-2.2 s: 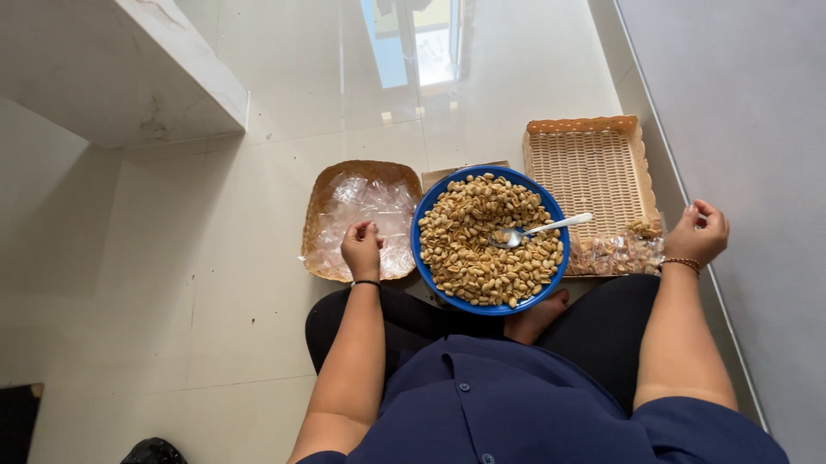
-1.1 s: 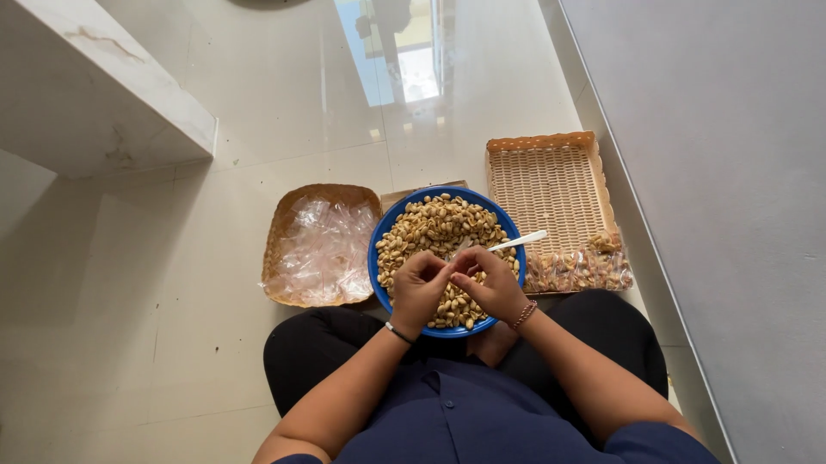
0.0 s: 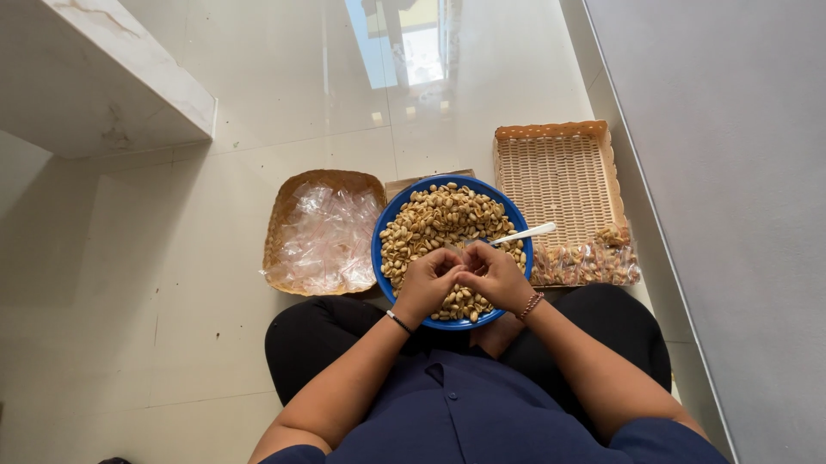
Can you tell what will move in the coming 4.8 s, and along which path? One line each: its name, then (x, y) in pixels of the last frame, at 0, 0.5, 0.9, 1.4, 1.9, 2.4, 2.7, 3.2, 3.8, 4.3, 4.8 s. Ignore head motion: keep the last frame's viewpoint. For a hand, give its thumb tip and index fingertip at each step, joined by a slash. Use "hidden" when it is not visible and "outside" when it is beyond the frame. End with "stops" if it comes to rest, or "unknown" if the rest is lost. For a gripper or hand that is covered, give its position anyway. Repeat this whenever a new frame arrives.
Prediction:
metal spoon: (511, 237) (511, 237) (511, 237) (511, 237) (511, 237) (511, 237) (511, 237) (499, 238) (497, 234) (538, 219) (509, 231)
small clear plastic bag: (462, 254) (459, 255) (458, 256) (452, 265) (449, 272) (452, 269) (452, 272) (443, 271) (441, 270) (428, 266) (429, 261)
left hand: (462, 269)/(463, 268) (447, 262)/(448, 263) (456, 268)/(453, 266) (445, 264)/(441, 262) (441, 269)/(445, 263) (474, 284)/(456, 228) (460, 279)/(457, 259) (456, 271)/(449, 261) (453, 270)/(447, 261) (445, 263)/(439, 259) (443, 258)/(437, 255)
right hand: (454, 278)/(464, 267) (468, 259)/(464, 266) (458, 272)/(458, 269) (461, 266)/(457, 259) (461, 271)/(450, 275) (460, 265)/(456, 263) (463, 268)/(453, 269) (515, 237)/(505, 232) (538, 216)/(532, 210) (565, 207)/(552, 215) (532, 213)/(519, 220)

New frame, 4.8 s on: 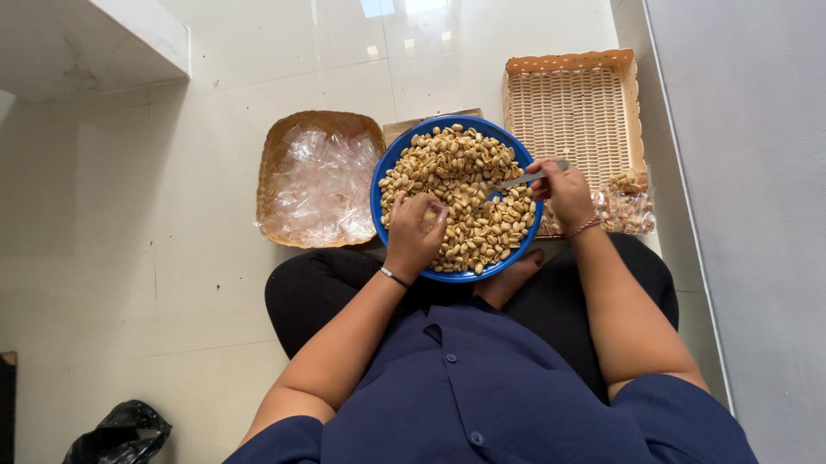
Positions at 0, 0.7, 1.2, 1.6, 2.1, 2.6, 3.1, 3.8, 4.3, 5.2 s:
metal spoon: (519, 180) (539, 178) (524, 191) (542, 178) (504, 190) (541, 175) (513, 194) (514, 194) (530, 185) (542, 170)
small clear plastic bag: (432, 215) (455, 196) (459, 201) (452, 200) (444, 202) (445, 204) (457, 206) (457, 203) (452, 202) (447, 202)
left hand: (446, 212)/(440, 209) (456, 207)/(452, 196) (461, 209)/(455, 198) (462, 200)/(456, 189) (466, 206)/(451, 192) (459, 211)/(449, 197) (457, 213)/(457, 197) (468, 208)/(456, 193) (468, 206)/(456, 194) (460, 203)/(448, 194)
right hand: (545, 159)/(531, 167) (585, 156)/(562, 166) (555, 181)/(536, 186) (590, 169)/(563, 177) (524, 171)/(511, 177) (600, 148)/(577, 158) (540, 178)/(527, 185) (547, 187)/(533, 191) (567, 180)/(550, 183) (593, 148)/(572, 158)

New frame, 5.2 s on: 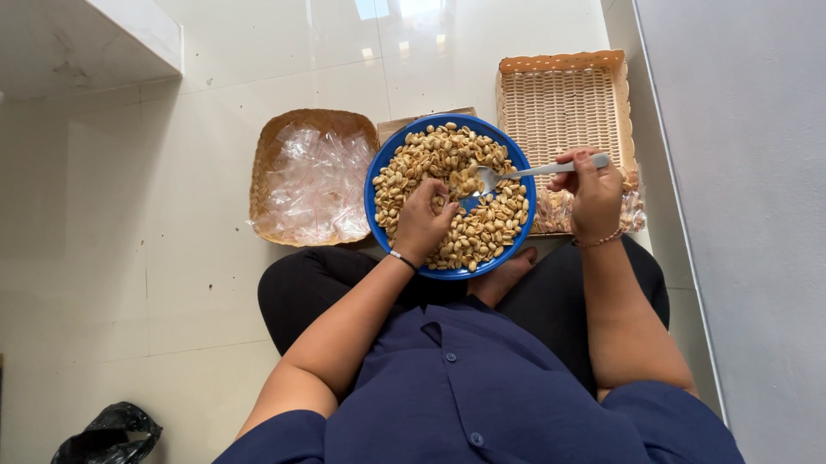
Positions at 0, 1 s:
metal spoon: (536, 170) (522, 181)
right hand: (585, 148)/(564, 159) (561, 157)/(549, 164)

